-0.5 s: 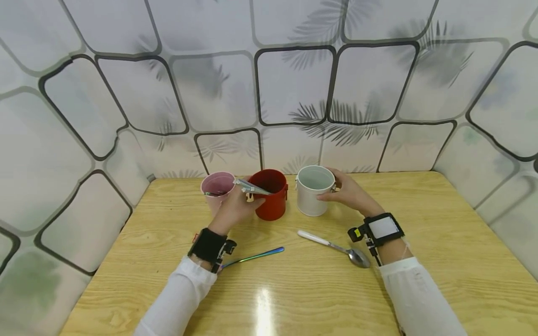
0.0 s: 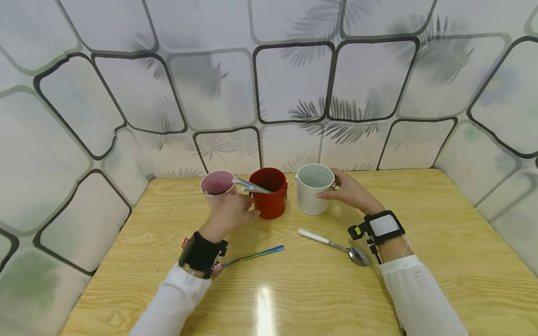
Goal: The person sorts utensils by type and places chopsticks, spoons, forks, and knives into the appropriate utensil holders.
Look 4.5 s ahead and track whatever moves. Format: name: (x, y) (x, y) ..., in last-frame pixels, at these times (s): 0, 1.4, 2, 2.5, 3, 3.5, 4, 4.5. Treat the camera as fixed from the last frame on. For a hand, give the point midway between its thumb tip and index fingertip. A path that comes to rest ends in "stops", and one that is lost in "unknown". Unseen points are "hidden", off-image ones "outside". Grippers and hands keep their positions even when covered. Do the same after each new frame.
iridescent metal spoon: (250, 257) (250, 257) (276, 252) (278, 254) (279, 254) (281, 246) (284, 242) (302, 233)
left hand: (256, 212) (265, 250) (267, 251) (271, 252) (272, 252) (272, 246) (277, 241) (293, 237)

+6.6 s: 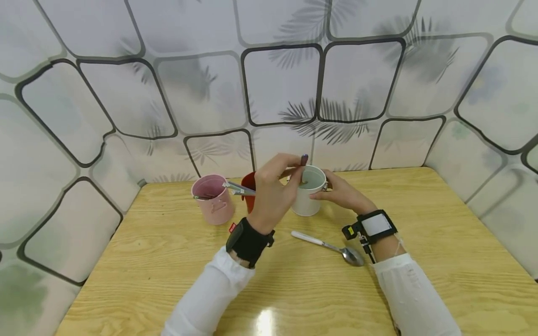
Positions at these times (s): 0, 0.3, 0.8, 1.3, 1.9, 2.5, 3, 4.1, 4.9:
iridescent metal spoon: (303, 168) (307, 171) (311, 180) (309, 181) (311, 184) (315, 187) stops
white-handled steel spoon: (327, 245) (327, 245) (327, 245) (327, 245) (327, 245) (327, 245) (327, 245) (335, 248) (338, 248)
left hand: (306, 166) (310, 172) (313, 184) (312, 184) (312, 188) (313, 187) (336, 209) (330, 246) (328, 246)

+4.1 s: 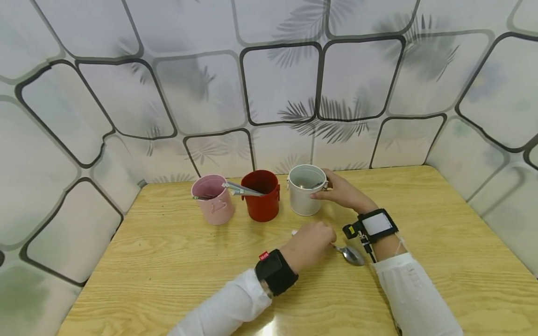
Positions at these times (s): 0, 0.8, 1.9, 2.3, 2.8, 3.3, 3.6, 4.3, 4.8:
white-handled steel spoon: (335, 247) (338, 247) (322, 224) (328, 214) (329, 200) (316, 190) (310, 188) stops
left hand: (330, 245) (328, 246) (313, 225) (325, 216) (326, 199) (318, 186) (313, 184) (310, 187) (309, 189)

